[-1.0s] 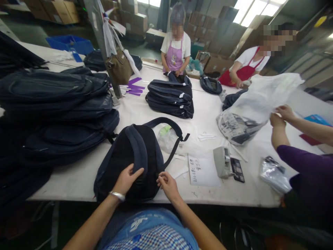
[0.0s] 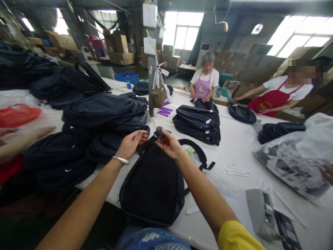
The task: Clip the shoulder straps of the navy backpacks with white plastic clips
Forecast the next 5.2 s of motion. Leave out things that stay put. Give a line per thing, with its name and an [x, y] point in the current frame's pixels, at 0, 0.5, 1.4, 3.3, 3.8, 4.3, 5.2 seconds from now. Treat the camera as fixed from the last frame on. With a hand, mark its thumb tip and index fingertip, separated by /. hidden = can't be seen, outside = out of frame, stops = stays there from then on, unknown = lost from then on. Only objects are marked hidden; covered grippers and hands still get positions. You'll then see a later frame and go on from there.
navy backpack: [153, 183] [138, 182] [133, 172] [138, 165] [147, 170] [146, 170] [152, 172]
left hand: [143, 133]/[148, 134] [136, 139]/[139, 136] [112, 172]/[109, 179] unknown
right hand: [162, 131]/[159, 133] [148, 125]/[146, 126] [148, 135]/[147, 138] [141, 151]/[137, 154] [142, 167]/[139, 169] [141, 159]/[138, 161] [127, 182]/[126, 182]

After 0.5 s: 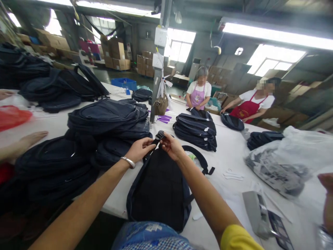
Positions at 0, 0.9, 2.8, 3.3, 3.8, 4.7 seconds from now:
navy backpack: [160, 187] [148, 179] [155, 171] [158, 176] [159, 176] [162, 178]
left hand: [156, 147]/[156, 144] [126, 179]/[122, 187] unknown
right hand: [165, 133]/[162, 135] [158, 142]/[157, 145] [157, 157]/[152, 160] [157, 173]/[153, 175] [157, 166]/[153, 168] [141, 189]/[137, 189]

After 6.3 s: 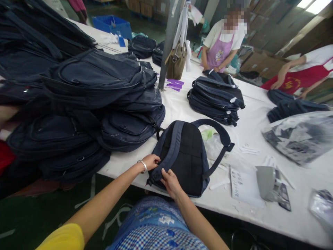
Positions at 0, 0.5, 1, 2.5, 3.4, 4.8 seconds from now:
left hand: [159, 166]/[161, 165] [161, 164]/[161, 165] [163, 162]/[162, 163] [169, 175]/[163, 169] [171, 174]/[164, 170] unknown
right hand: [164, 169]/[161, 167] [161, 168]/[161, 166] [159, 167]/[159, 164] [228, 187]/[226, 188] [225, 185]/[222, 183] [224, 190]/[223, 175]

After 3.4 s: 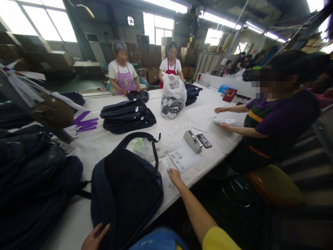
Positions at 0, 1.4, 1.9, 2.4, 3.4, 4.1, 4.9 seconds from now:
white plastic clip: hidden [166, 173] [167, 173] [134, 181] [112, 220] [107, 225] [105, 231]
right hand: [169, 172]/[168, 171] [170, 176]/[165, 165] [167, 168]/[165, 165] [140, 181]/[136, 177] [103, 229]/[104, 232] [104, 233]/[104, 231] [110, 229]/[112, 228]

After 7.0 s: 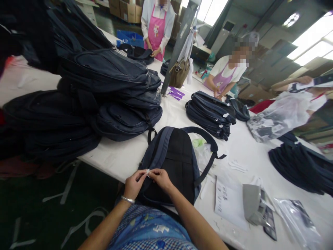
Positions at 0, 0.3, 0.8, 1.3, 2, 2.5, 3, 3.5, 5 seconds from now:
left hand: [146, 174]/[147, 172] [146, 171]/[145, 168] [146, 168]/[146, 170] [144, 163]/[144, 166] [147, 168]/[148, 169] [149, 170]/[150, 171] [150, 175]/[151, 171] [149, 175]/[150, 175] [153, 169]/[149, 167]
right hand: [148, 172]/[147, 174] [147, 171]/[150, 171] [149, 173]/[146, 169] [152, 174]/[147, 173] [152, 174]/[153, 171] [153, 176]/[153, 176] [153, 176]/[153, 174] [153, 177]/[153, 178] [153, 180]/[152, 178]

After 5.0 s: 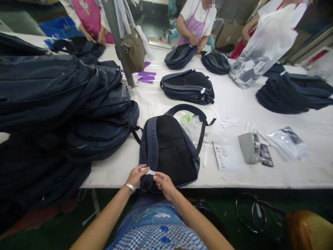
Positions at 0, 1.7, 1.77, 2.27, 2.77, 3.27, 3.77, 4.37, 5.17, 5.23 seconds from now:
navy backpack: [168, 151] [169, 159] [171, 156] [188, 146] [212, 161] [199, 184] [219, 189] [189, 173] [180, 162] [180, 162]
white plastic clip: [149, 172] [141, 172] stops
left hand: [149, 168]/[148, 166] [146, 161]/[143, 156] [159, 156]/[156, 152] [207, 126]/[205, 128] [226, 139]/[216, 138] [217, 158]/[208, 156] [233, 163]/[225, 162] [216, 186]/[215, 185] [197, 157]/[192, 158] [198, 156]/[190, 154]
right hand: [154, 177]/[153, 175] [201, 145]/[202, 142] [201, 143]/[201, 139] [211, 155]/[205, 153] [222, 122]/[210, 128] [216, 130]/[198, 134] [207, 124]/[200, 127] [187, 126]/[185, 127] stops

